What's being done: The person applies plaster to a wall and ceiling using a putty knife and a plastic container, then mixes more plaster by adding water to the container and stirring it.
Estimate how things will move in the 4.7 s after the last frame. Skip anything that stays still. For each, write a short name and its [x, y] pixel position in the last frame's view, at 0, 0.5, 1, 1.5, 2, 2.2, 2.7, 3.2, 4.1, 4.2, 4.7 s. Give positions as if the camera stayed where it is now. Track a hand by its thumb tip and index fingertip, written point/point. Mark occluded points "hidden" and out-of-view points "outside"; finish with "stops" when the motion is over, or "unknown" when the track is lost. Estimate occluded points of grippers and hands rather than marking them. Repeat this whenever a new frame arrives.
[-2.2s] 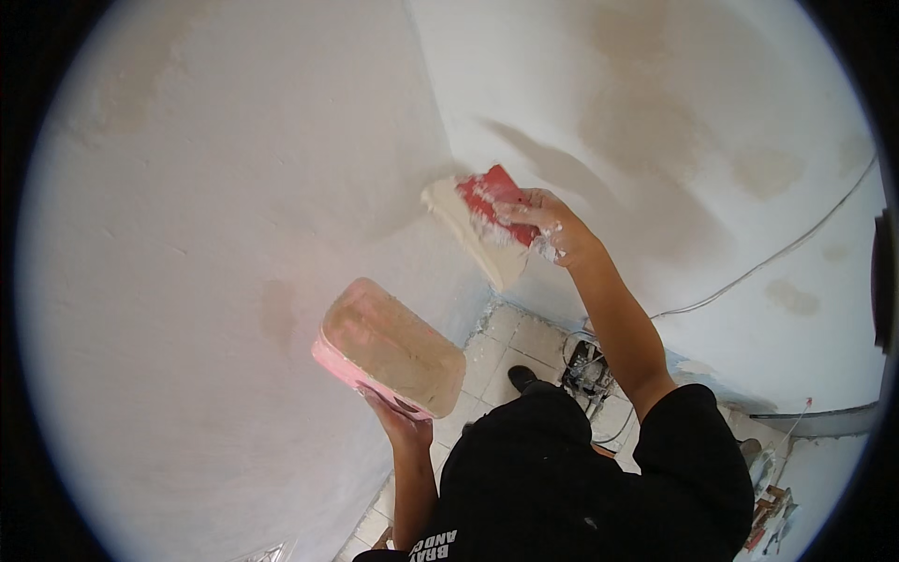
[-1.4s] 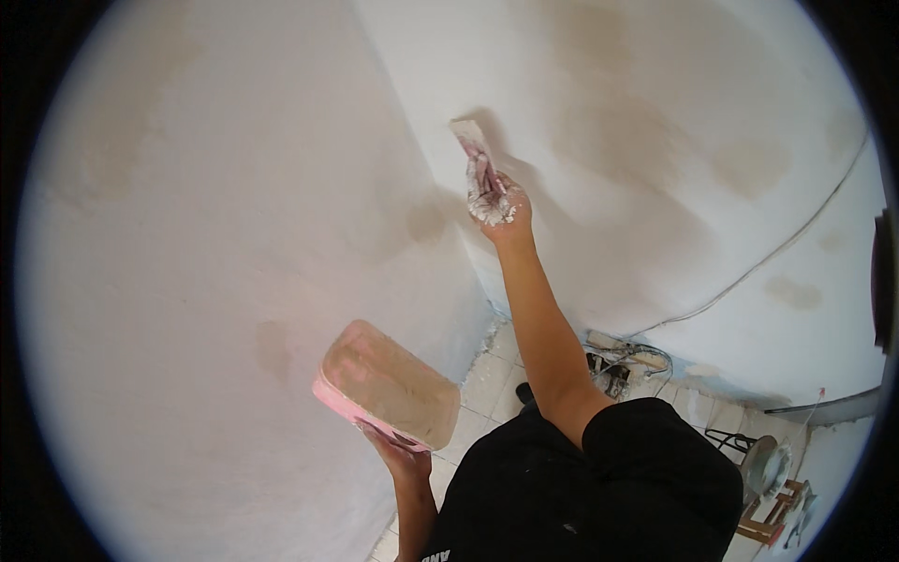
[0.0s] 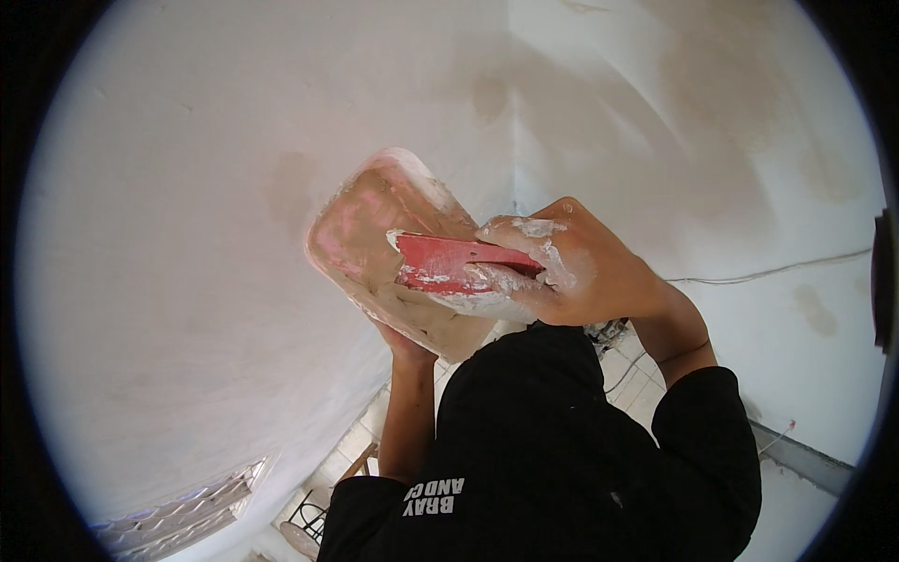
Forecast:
pink plastic plaster container: [399, 254] [399, 253] [408, 259] [407, 250] [426, 251] [418, 241] [428, 242] [438, 247] [435, 270] stops
red putty knife: [457, 273] [469, 269] [514, 177] [593, 47] [596, 41] [603, 51] [609, 73] [587, 14] [579, 24] [580, 41] [611, 39]
left hand: [368, 305]/[378, 259] [360, 301]/[380, 249] [365, 298]/[383, 254] [366, 285]/[378, 246] [391, 286]/[398, 252] [372, 272]/[396, 239] [382, 271]/[404, 239] [396, 276]/[417, 244] [388, 287]/[412, 260] [385, 288]/[409, 259] [388, 288]/[418, 265]
right hand: [505, 288]/[485, 254] [480, 255]/[477, 248] [552, 158]/[533, 157] [605, 69]/[575, 64] [604, 70]/[590, 52] [610, 74]/[583, 62] [634, 97]/[627, 84] [606, 52]/[595, 20] [572, 50]/[568, 25] [570, 66]/[567, 44] [608, 68]/[596, 39]

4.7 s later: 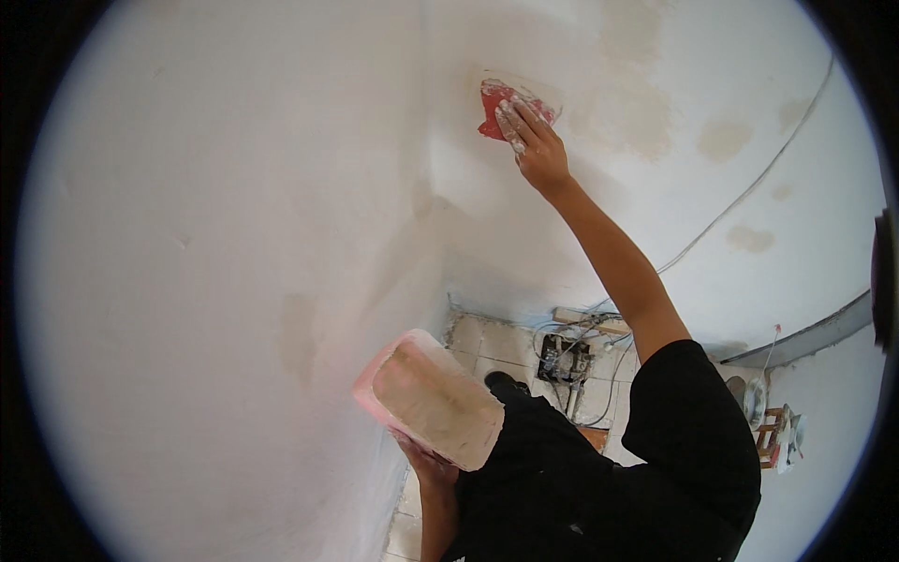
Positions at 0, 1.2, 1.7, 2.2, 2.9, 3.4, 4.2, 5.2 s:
pink plastic plaster container: [428, 399] [445, 397] [439, 401] [435, 408] [420, 413] [433, 407] [426, 403] [413, 408]
red putty knife: [513, 110] [481, 132] [511, 112] [517, 147] [540, 136] [482, 127] [524, 153] [470, 151]
left hand: [389, 431]/[405, 396] [402, 426]/[412, 388] [398, 433]/[407, 392] [399, 442]/[399, 398] [378, 445]/[389, 402] [393, 439]/[396, 395] [383, 430]/[393, 390] [378, 443]/[380, 403]
right hand: [516, 139]/[500, 114] [483, 150]/[476, 126] [509, 136]/[498, 110] [518, 171]/[510, 147] [542, 151]/[524, 129] [482, 143]/[477, 123] [527, 167]/[517, 148] [475, 164]/[465, 143]

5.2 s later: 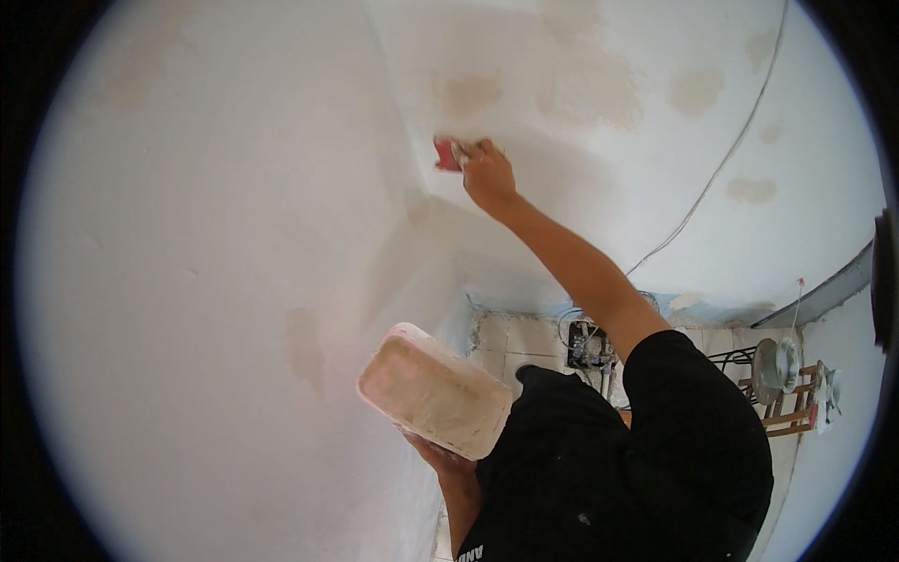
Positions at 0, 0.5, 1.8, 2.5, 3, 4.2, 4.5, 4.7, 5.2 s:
pink plastic plaster container: [434, 391] [438, 386] [445, 377] [436, 383] [451, 372] [443, 375] [439, 372] stops
red putty knife: [459, 153] [455, 124] [481, 92] [468, 137] [472, 99] [490, 88] [539, 98] [476, 82] [465, 124]
left hand: [404, 424]/[405, 390] [410, 416]/[408, 383] [406, 407]/[418, 370] [420, 416]/[412, 380] [422, 402]/[426, 366] [408, 408]/[413, 372] [417, 404]/[407, 373] stops
right hand: [466, 165]/[454, 147] [461, 139]/[458, 126] [494, 109]/[475, 88] [478, 147]/[467, 134] [474, 122]/[471, 110] [502, 94]/[509, 86] [539, 112]/[540, 101] [496, 102]/[481, 79] [471, 138]/[456, 120]

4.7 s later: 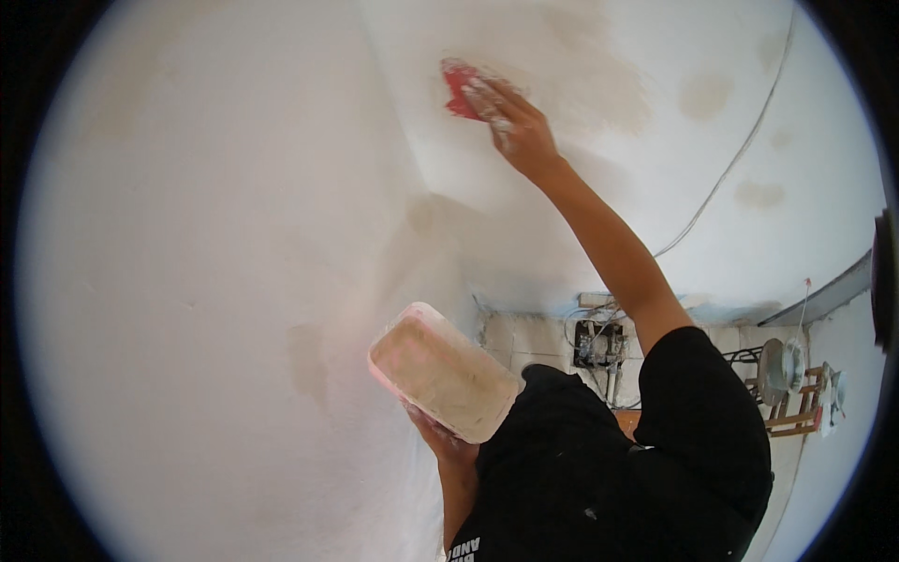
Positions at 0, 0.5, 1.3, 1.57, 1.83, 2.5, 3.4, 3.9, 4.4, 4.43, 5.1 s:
pink plastic plaster container: [444, 372] [447, 376] [449, 372] [445, 365] [461, 337] [476, 301] [473, 327] [462, 335] [461, 339] [462, 340] [473, 328]
red putty knife: [476, 91] [467, 131] [453, 169] [521, 208] [579, 224] [526, 288] [501, 216] [464, 157] [522, 176] [522, 184] [494, 116]
left hand: [428, 404]/[415, 376] [423, 407]/[416, 376] [421, 405]/[420, 371] [433, 406]/[412, 369] [423, 373]/[427, 335] [448, 331]/[448, 298] [443, 352]/[447, 322] [437, 363]/[436, 333] [439, 365]/[440, 341] [440, 364]/[442, 340] [443, 357]/[449, 327]
right hand: [497, 110]/[481, 88] [474, 145]/[458, 128] [468, 176]/[460, 165] [521, 212]/[513, 201] [587, 234]/[585, 211] [554, 300]/[539, 278] [520, 214]/[504, 206] [477, 165]/[469, 165] [541, 187]/[517, 183] [544, 193]/[522, 189] [506, 149]/[489, 121]

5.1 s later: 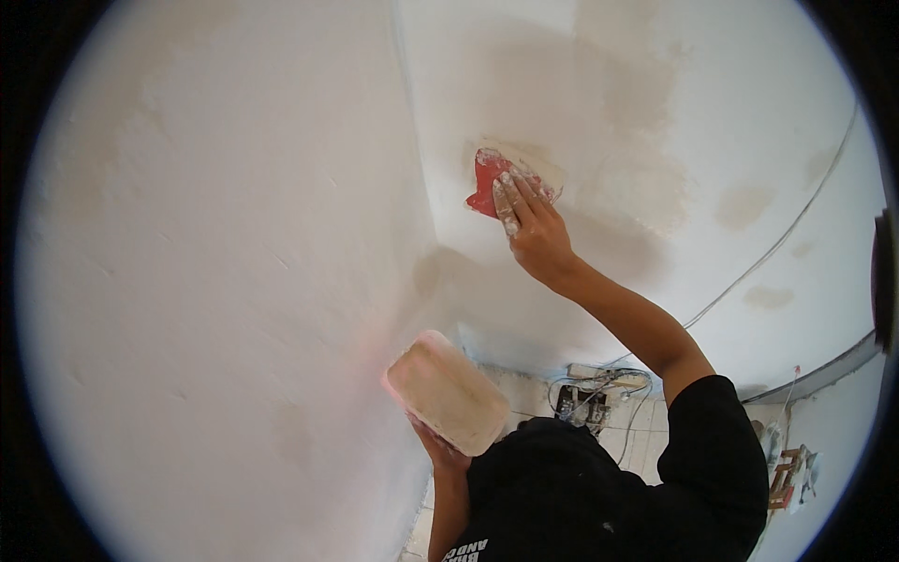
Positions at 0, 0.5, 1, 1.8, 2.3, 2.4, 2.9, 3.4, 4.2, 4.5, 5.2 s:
pink plastic plaster container: [445, 392] [450, 393] [435, 389] [438, 400] [441, 401] [443, 400] [440, 395] [430, 399] [429, 395] stops
red putty knife: [508, 181] [499, 215] [532, 196] [496, 198] [551, 165] [556, 174] [548, 154] [461, 223] [431, 226] [527, 181] [527, 169]
left hand: [410, 417]/[422, 385] [410, 414]/[426, 382] [404, 416]/[405, 378] [396, 430]/[409, 392] [400, 424]/[415, 391] [400, 418]/[417, 387] [399, 414]/[417, 382] [399, 418]/[410, 386] [391, 416]/[408, 382] [397, 417]/[416, 381] [386, 410]/[410, 376]
right hand: [514, 219]/[501, 187] [513, 243]/[504, 211] [528, 222]/[518, 196] [492, 227]/[482, 204] [540, 195]/[528, 164] [549, 201]/[537, 172] [546, 185]/[530, 145] [470, 240]/[463, 215] [438, 242]/[433, 216] [518, 208]/[509, 174] [534, 194]/[519, 157]

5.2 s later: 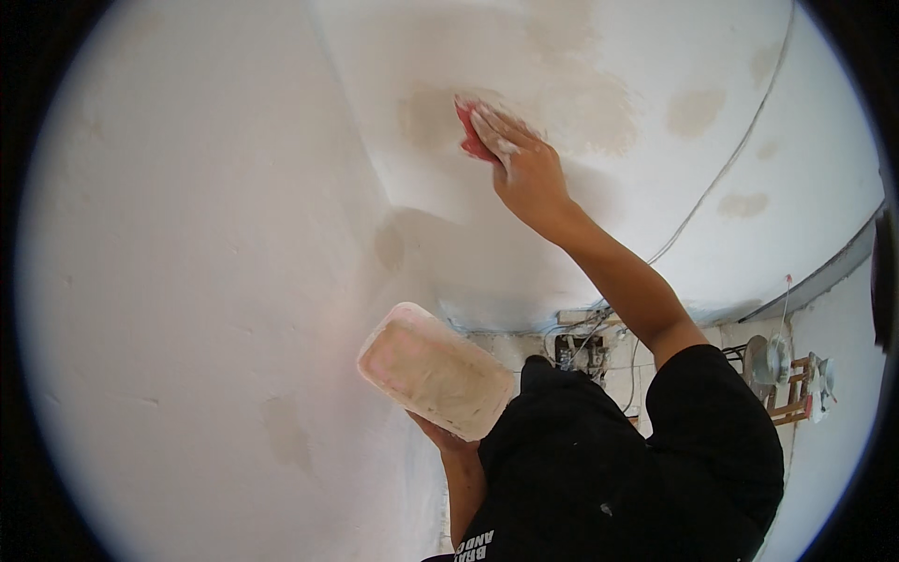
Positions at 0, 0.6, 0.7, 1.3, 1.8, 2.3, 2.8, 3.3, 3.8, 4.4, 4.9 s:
pink plastic plaster container: [435, 371] [440, 374] [436, 375] [420, 358] [445, 351] [431, 356] [428, 362] [437, 356] [437, 354] [437, 350] [474, 278]
red putty knife: [486, 131] [424, 224] [446, 190] [489, 146] [434, 140] [446, 103] [409, 174] [442, 142] [442, 109] [515, 248] [624, 231]
left hand: [403, 399]/[417, 360] [416, 399]/[419, 366] [415, 397]/[420, 364] [395, 386]/[405, 350] [415, 377]/[425, 343] [405, 386]/[412, 349] [401, 390]/[412, 352] [415, 387]/[416, 353] unknown
right hand: [498, 154]/[476, 121] [445, 241]/[427, 220] [460, 210]/[442, 179] [491, 168]/[470, 144] [435, 166]/[425, 132] [442, 135]/[430, 104] [414, 187]/[401, 167] [432, 167]/[422, 137] [438, 137]/[425, 109] [522, 249]/[516, 244] [639, 227]/[632, 207]

